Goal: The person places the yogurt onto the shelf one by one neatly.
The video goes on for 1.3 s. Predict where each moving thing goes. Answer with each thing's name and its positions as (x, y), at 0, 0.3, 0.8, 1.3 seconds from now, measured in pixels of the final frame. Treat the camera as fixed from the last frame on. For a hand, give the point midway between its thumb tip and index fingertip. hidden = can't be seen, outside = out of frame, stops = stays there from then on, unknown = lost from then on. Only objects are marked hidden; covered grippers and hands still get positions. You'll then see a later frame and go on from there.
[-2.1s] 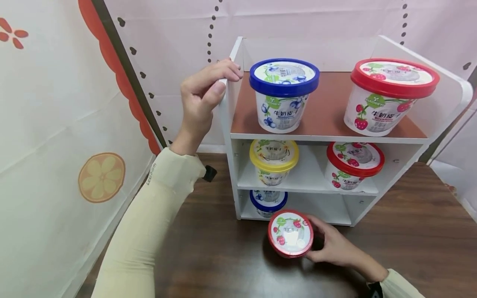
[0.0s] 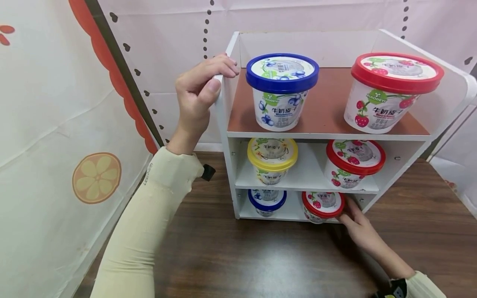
right hand: (328, 200) (329, 203) (313, 206) unknown

